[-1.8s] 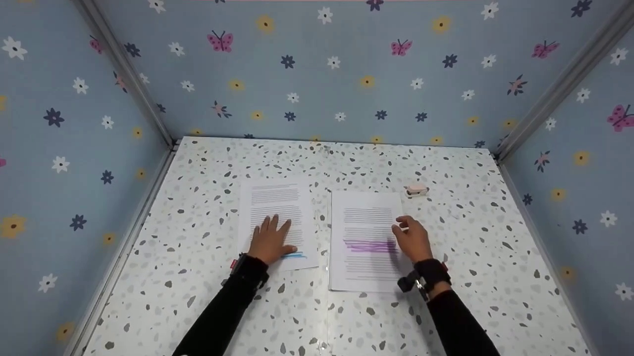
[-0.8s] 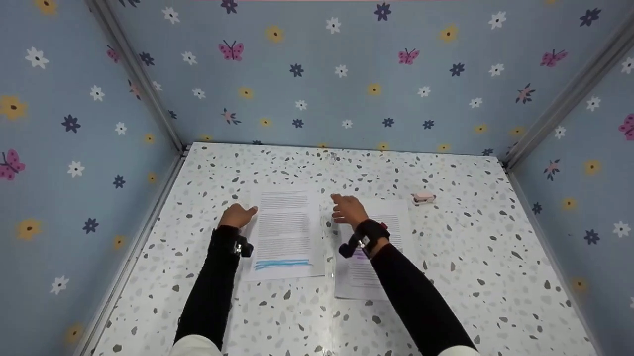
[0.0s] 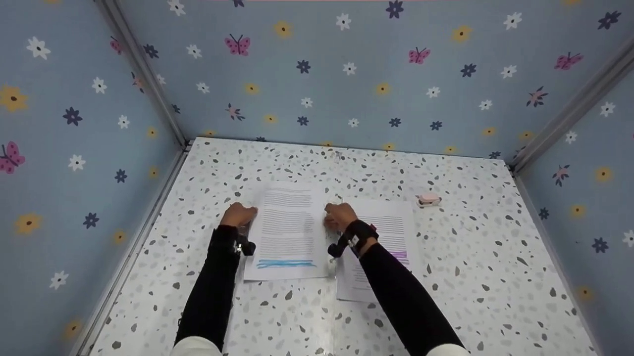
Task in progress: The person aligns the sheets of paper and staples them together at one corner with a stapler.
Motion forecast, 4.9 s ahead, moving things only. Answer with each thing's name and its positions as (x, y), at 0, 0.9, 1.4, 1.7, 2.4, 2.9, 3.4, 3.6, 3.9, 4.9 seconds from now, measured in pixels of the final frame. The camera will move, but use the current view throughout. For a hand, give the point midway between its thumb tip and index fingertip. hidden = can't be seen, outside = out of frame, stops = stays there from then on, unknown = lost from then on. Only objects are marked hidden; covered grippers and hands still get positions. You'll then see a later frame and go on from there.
printed paper with blue highlight: (287, 231) (287, 229) (286, 230) (286, 232) (292, 220) (318, 208) (357, 211) (372, 219) (378, 228) (382, 246)
left hand: (244, 206) (246, 211) (246, 213) (248, 215) (253, 202) (276, 188) (314, 190) (329, 197) (336, 206) (339, 225)
right hand: (319, 205) (316, 204) (310, 210) (309, 212) (319, 197) (340, 192) (378, 199) (392, 206) (397, 215) (400, 232)

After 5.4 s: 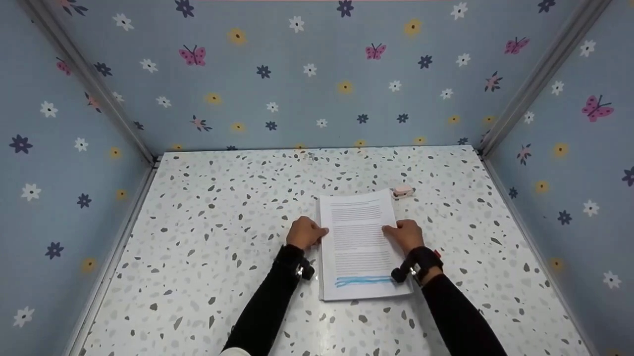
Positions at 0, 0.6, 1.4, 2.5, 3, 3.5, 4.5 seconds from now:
left hand: (318, 230) (315, 230) (315, 229) (312, 224) stops

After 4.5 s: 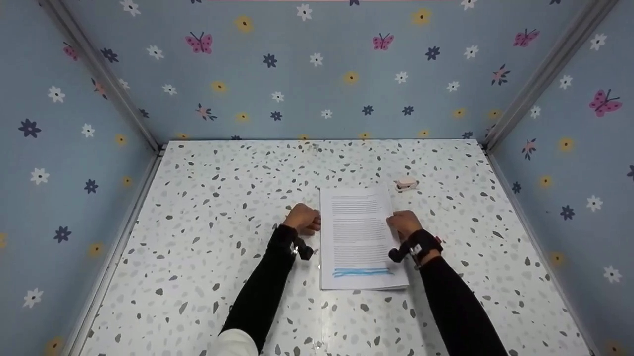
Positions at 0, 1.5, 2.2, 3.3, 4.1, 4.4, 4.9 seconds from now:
printed paper with blue highlight: (360, 236) (336, 229) (335, 229) (335, 234) stops
left hand: (312, 212) (306, 192) (304, 187) (304, 172) stops
right hand: (383, 212) (353, 194) (351, 192) (348, 195) (351, 178) (353, 178) (349, 194)

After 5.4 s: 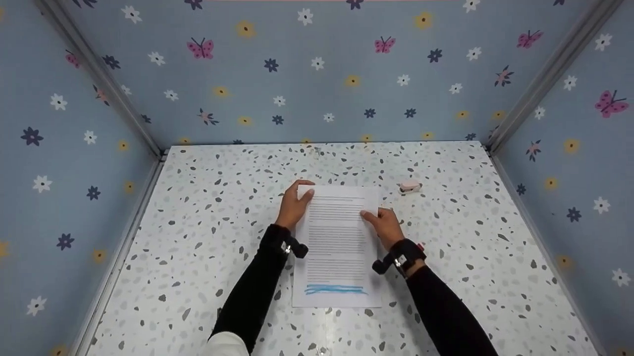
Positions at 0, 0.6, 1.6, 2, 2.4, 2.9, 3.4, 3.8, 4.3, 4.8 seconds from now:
small pink stapler: (410, 187) (410, 187) (410, 187) (410, 187) (410, 187) (408, 187) (407, 184) (394, 203) (390, 218) (382, 216)
left hand: (307, 183) (306, 181) (319, 195) (318, 199) stops
right hand: (353, 208) (351, 213) (358, 215) (388, 175) (398, 160) (400, 186) (398, 181) (385, 200) (381, 216) (373, 215)

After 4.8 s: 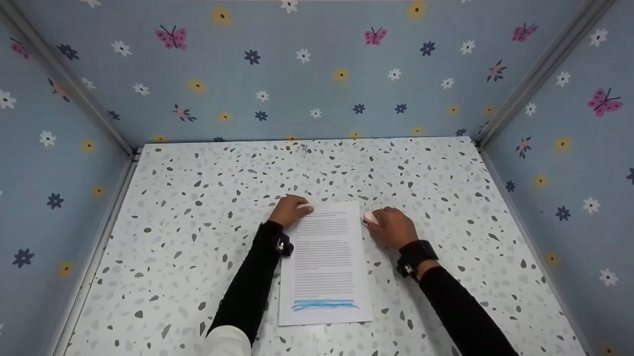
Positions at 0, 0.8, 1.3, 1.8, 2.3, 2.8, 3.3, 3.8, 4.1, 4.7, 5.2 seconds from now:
small pink stapler: (372, 219) (368, 217) (364, 216) (360, 212) (358, 210) stops
right hand: (362, 216) (358, 214) (354, 212) (350, 206) (348, 201) (346, 203) (345, 204) stops

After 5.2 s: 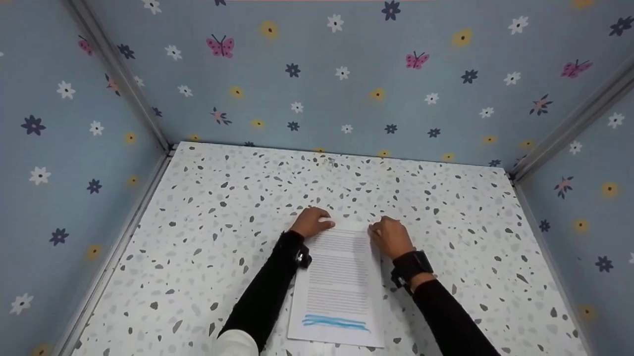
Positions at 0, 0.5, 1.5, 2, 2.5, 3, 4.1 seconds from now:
small pink stapler: (375, 229) (375, 231) (376, 230) (377, 229) (377, 230) (378, 230) (451, 247)
right hand: (363, 224) (363, 224) (363, 224) (365, 225) (366, 225) (366, 225) (441, 237)

